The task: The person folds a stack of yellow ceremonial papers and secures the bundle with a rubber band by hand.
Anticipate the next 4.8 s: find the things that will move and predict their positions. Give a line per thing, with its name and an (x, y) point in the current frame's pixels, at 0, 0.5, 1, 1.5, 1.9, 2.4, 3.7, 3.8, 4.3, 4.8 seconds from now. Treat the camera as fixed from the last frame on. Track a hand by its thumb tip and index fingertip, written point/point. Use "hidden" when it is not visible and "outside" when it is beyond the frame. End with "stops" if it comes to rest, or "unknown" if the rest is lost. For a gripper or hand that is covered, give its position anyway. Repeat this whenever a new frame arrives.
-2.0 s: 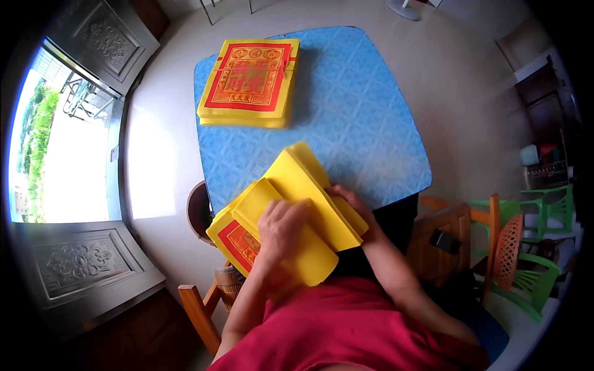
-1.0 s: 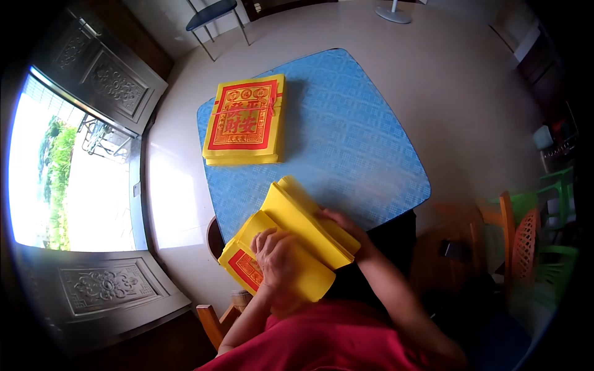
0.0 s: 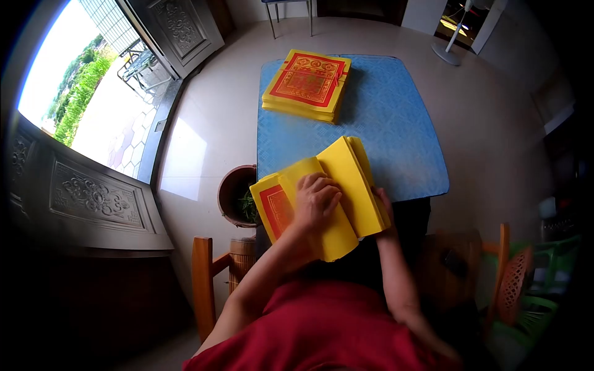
stack of yellow ceremonial papers: (323, 202) (321, 227) (315, 246) (255, 262) (244, 277) (261, 274) (253, 284) (253, 268) (260, 255) (242, 264)
left hand: (338, 194)/(337, 189) (343, 228)/(344, 225) (332, 264)/(317, 242) (217, 256)/(249, 250) (211, 268)/(255, 258) (206, 257)/(247, 252) (241, 270)/(238, 246) (235, 264)/(232, 245) (232, 253)/(235, 243) (229, 264)/(233, 245)
right hand: (375, 186)/(359, 184) (380, 213)/(365, 207) (358, 249)/(353, 240) (275, 284)/(263, 269) (265, 296)/(247, 285) (289, 301)/(274, 277) (250, 326)/(243, 306) (258, 298)/(253, 277) (279, 258)/(273, 248) (266, 267)/(260, 259)

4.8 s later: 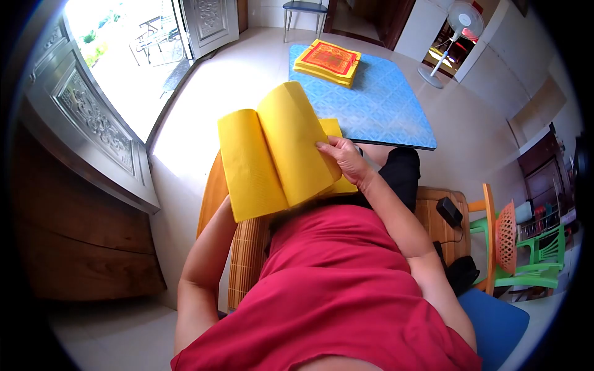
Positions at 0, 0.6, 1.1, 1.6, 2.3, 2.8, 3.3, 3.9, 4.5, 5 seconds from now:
stack of yellow ceremonial papers: (283, 156) (284, 166) (294, 160) (295, 158) (295, 160) (295, 160) (285, 161) (280, 164) stops
left hand: (266, 160)/(270, 147) (262, 147)/(268, 148) (257, 144)/(263, 151) stops
right hand: (318, 143)/(308, 143) (222, 139)/(260, 87) (291, 122)/(284, 124) (304, 119)/(289, 123) (306, 122)/(291, 124) (307, 122)/(292, 123) (307, 123)/(292, 125) (305, 125)/(290, 127) stops

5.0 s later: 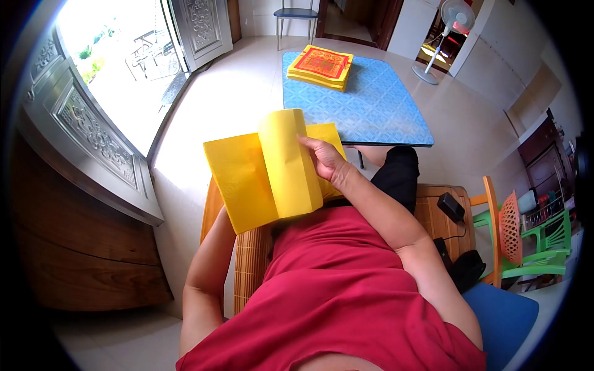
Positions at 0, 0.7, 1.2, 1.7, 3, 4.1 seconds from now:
right hand: (298, 133)/(285, 136) (300, 134)/(286, 137) (300, 134)/(287, 136) (300, 134)/(287, 137) (302, 149)/(295, 155) (302, 152)/(295, 154)

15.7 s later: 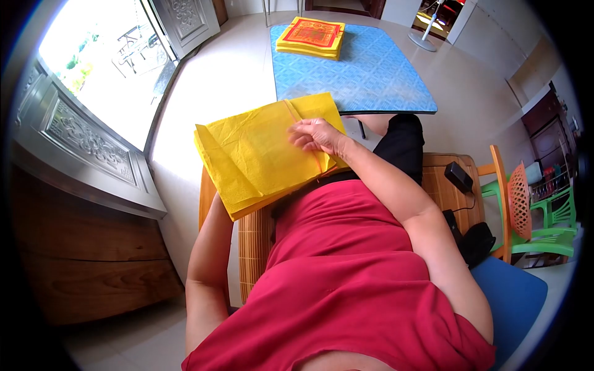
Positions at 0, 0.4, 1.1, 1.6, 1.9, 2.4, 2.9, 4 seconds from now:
left hand: (201, 173)/(215, 143) (202, 175)/(216, 144) (206, 181)/(218, 153) (206, 184)/(217, 155) (206, 185)/(217, 156) (208, 185)/(218, 156) (212, 192)/(219, 164) (220, 196)/(224, 170)

